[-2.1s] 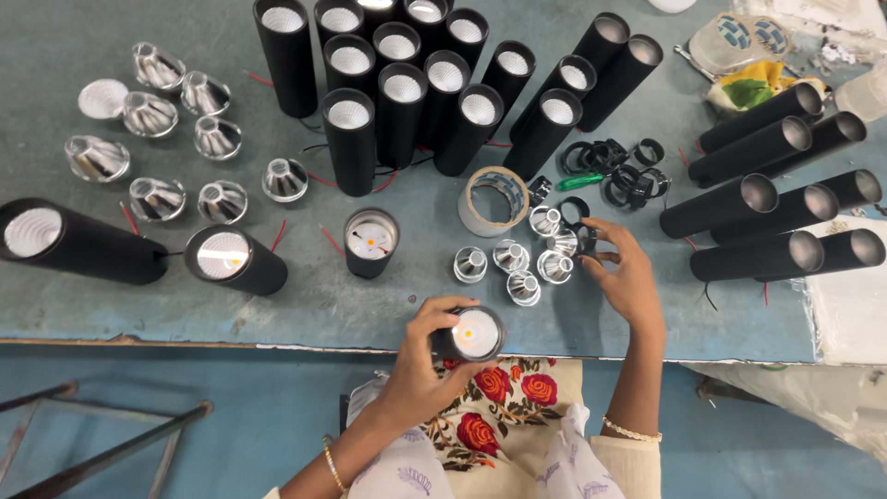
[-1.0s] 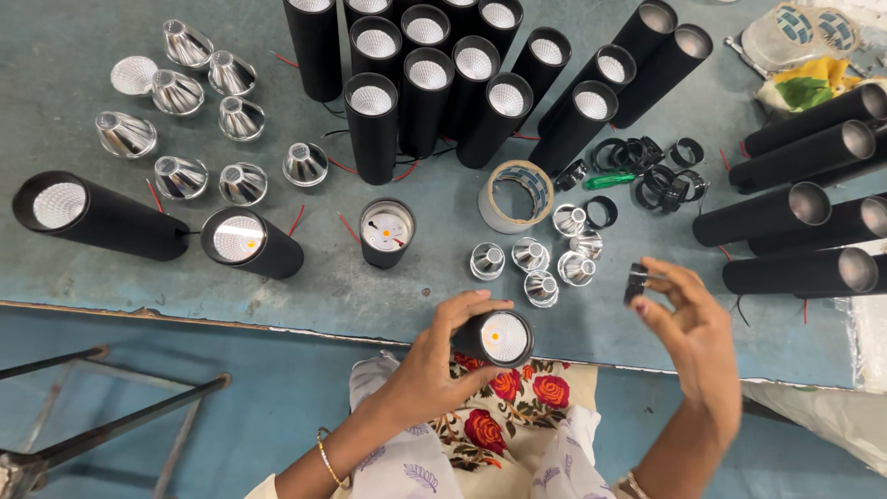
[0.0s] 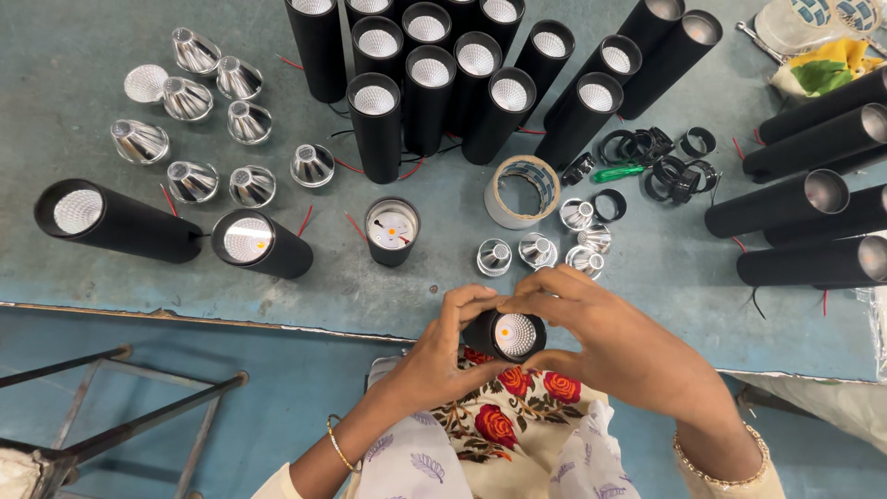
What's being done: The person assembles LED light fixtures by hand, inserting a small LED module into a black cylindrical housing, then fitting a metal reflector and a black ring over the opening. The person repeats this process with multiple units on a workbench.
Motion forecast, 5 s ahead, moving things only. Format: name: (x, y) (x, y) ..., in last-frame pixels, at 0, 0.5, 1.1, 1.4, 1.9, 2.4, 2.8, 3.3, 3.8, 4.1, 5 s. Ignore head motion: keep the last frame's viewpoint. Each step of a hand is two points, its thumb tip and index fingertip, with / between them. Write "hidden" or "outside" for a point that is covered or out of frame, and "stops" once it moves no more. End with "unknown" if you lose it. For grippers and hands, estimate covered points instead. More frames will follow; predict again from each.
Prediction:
black cylindrical LED housing with reflector: (503, 334) (504, 335) (503, 338) (502, 340) (509, 337) (510, 341) (503, 335) (510, 343) (509, 342) (509, 351) (503, 351)
black plastic ring: (517, 334) (519, 337) (517, 339) (516, 340) (514, 337) (514, 341) (505, 335) (513, 345) (516, 342) (512, 351) (508, 352)
left hand: (509, 370)/(488, 289) (511, 373)/(490, 293) (511, 372)/(494, 300) (512, 379)/(516, 344) (487, 363)/(519, 334) (485, 368)/(521, 342) (502, 342)/(500, 293) (511, 356)/(490, 306) (517, 367)/(513, 294) (499, 358)/(489, 345) (510, 364)/(508, 327)
right hand: (533, 377)/(500, 312) (536, 376)/(504, 311) (535, 374)/(511, 315) (534, 372)/(511, 312) (533, 362)/(508, 307) (525, 327)/(521, 316) (537, 363)/(527, 298) (530, 369)/(544, 311) (536, 366)/(542, 308) (533, 369)/(538, 310) (496, 388)/(519, 326)

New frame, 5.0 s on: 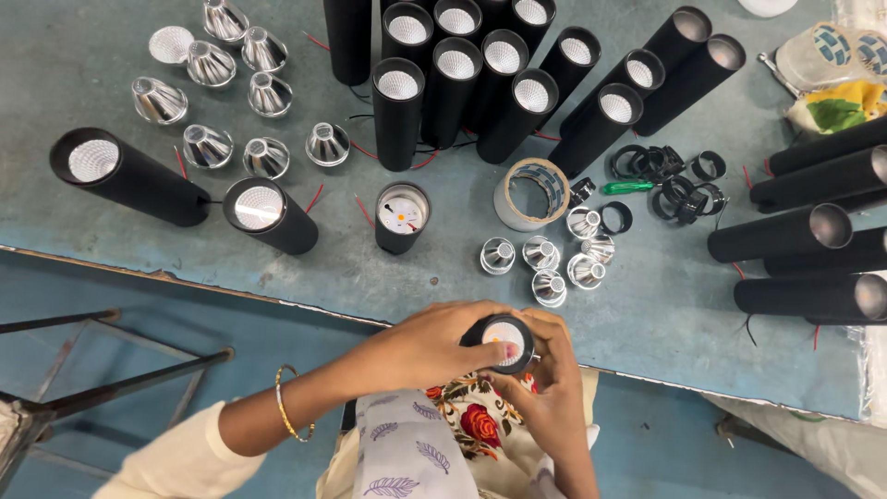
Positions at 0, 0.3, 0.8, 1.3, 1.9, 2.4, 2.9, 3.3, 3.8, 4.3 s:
black cylindrical LED housing with reflector: (498, 342) (502, 345) (505, 361) (501, 349) (502, 342) (502, 353) (502, 348) (503, 350) (494, 338) (509, 342)
black plastic ring: (503, 344) (505, 345) (506, 362) (510, 351) (514, 343) (506, 354) (503, 348) (505, 350) (500, 338) (515, 340)
left hand: (505, 354)/(505, 319) (513, 346)/(514, 328) (509, 365)/(517, 335) (504, 354)/(521, 312) (502, 344)/(521, 312) (495, 373)/(494, 313) (485, 332)/(482, 332) (495, 342)/(487, 327) (498, 387)/(525, 300) (528, 374)/(508, 311)
right hand: (487, 378)/(516, 320) (538, 352)/(521, 320) (530, 348)/(532, 329) (535, 338)/(548, 320) (539, 328)/(535, 313) (494, 393)/(496, 321) (520, 369)/(512, 319) (519, 362)/(511, 320) (516, 351)/(528, 319) (491, 431)/(472, 401)

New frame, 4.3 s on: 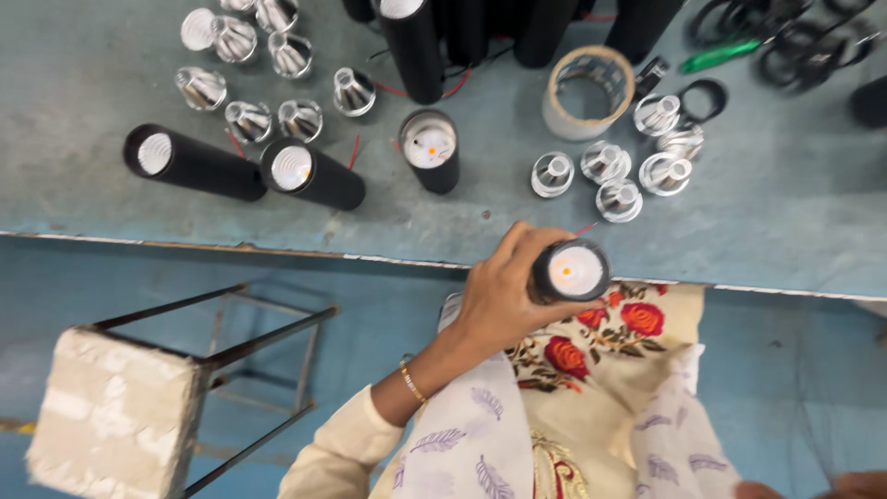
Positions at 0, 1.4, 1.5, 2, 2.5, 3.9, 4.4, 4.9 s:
black cylindrical LED housing with reflector: (568, 273) (563, 277) (568, 279) (569, 279) (564, 274) (583, 299) (589, 298) (576, 296)
black plastic ring: (575, 270) (567, 276) (574, 278) (575, 279) (579, 271) (586, 300) (592, 299) (582, 298)
left hand: (595, 305)/(564, 239) (577, 312)/(556, 244) (584, 312)/(565, 246) (585, 311)/(567, 245) (586, 307)/(565, 236) (582, 307)/(594, 289) (585, 303)/(584, 300) (574, 328)/(586, 254)
right hand: (547, 362)/(518, 332) (550, 393)/(539, 382) (548, 391)/(536, 380) (531, 384)/(531, 378) (614, 326)/(646, 320) (618, 300)/(595, 274) (606, 298)/(631, 269) (594, 303)/(597, 266)

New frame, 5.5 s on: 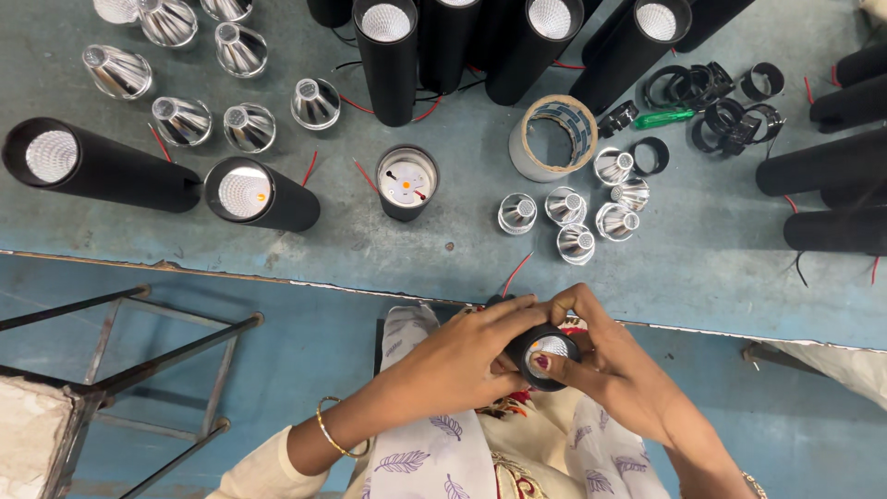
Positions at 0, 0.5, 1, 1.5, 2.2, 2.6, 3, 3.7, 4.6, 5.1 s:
black cylindrical LED housing with reflector: (542, 355) (541, 354) (523, 341) (537, 336) (540, 326) (540, 330) (532, 340) (534, 336) (549, 347) (547, 335)
black plastic ring: (549, 358) (543, 355) (526, 344) (539, 336) (541, 326) (541, 332) (535, 344) (537, 339) (552, 350) (553, 340)
left hand: (534, 388)/(548, 313) (533, 375)/(543, 339) (520, 370)/(506, 305) (537, 348)/(550, 290) (525, 327)/(540, 294) (550, 318)/(559, 289) (547, 327)/(549, 314) (547, 320)/(556, 315) (541, 329)/(569, 324) (546, 358)/(557, 303)
right hand: (544, 362)/(549, 324) (548, 366)/(555, 329) (527, 364)/(523, 303) (534, 367)/(528, 294) (540, 347)/(552, 296) (547, 342)/(557, 300) (560, 332)/(553, 313) (561, 326)/(556, 313) (542, 344)/(595, 316) (543, 335)/(567, 308)

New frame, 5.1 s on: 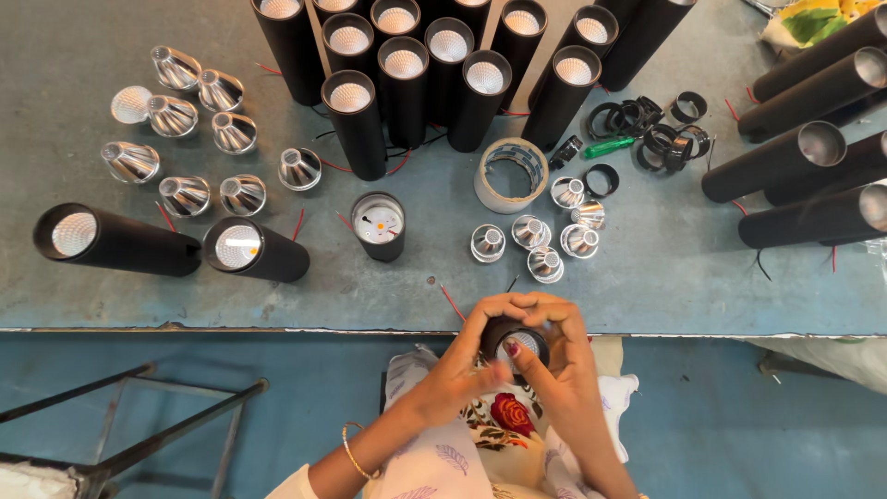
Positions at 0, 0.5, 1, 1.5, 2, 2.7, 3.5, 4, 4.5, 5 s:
black cylindrical LED housing with reflector: (514, 348) (521, 332) (532, 330) (556, 345) (553, 349) (518, 321) (522, 318) (525, 315) (523, 316) (541, 352)
black plastic ring: (520, 352) (527, 336) (545, 335) (570, 355) (564, 354) (520, 320) (523, 317) (526, 314) (526, 315) (561, 351)
left hand: (511, 367)/(520, 318) (531, 371)/(532, 304) (539, 375)/(545, 308) (551, 389)/(559, 319) (538, 389)/(563, 320) (506, 313)/(503, 300) (514, 306)/(504, 313) (515, 304)/(501, 313) (521, 305)/(504, 322) (555, 393)/(563, 317)
right hand: (514, 351)/(530, 321) (547, 327)/(525, 306) (560, 349)/(544, 319) (577, 341)/(579, 325) (574, 341)/(578, 324) (542, 318)/(535, 320) (546, 309)/(547, 312) (542, 313)/(543, 301) (546, 306)/(542, 292) (576, 336)/(572, 320)

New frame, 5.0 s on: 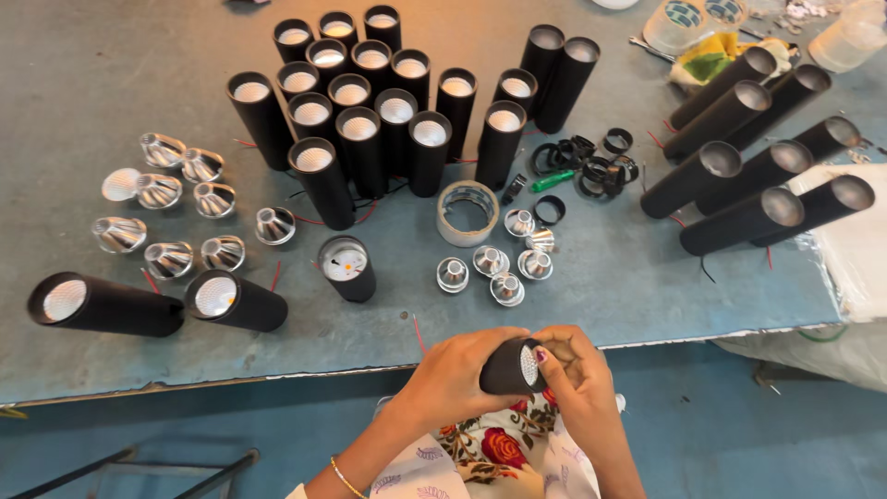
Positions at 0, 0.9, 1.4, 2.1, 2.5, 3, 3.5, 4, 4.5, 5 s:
black cylindrical LED housing with reflector: (510, 367) (488, 409) (488, 418) (500, 373) (504, 343) (504, 335) (503, 336) (503, 337) (504, 340) (505, 332)
black plastic ring: (528, 365) (519, 410) (521, 414) (607, 312) (595, 291) (589, 286) (589, 286) (589, 286) (589, 286) hidden
left hand: (525, 404)/(526, 332) (494, 438)/(496, 383) (479, 454)/(489, 396) (532, 399)/(510, 339) (534, 364)/(505, 315) (517, 362)/(504, 307) (520, 363)/(503, 309) (520, 365)/(504, 307) (523, 368)/(505, 310) (517, 359)/(502, 304)
right hand: (541, 351)/(537, 337) (505, 436)/(523, 428) (502, 449)/(516, 429) (580, 319)/(603, 319) (572, 296)/(602, 277) (580, 298)/(596, 271) (516, 349)/(499, 322) (516, 349)/(498, 313) (525, 351)/(503, 322) (550, 341)/(541, 290)

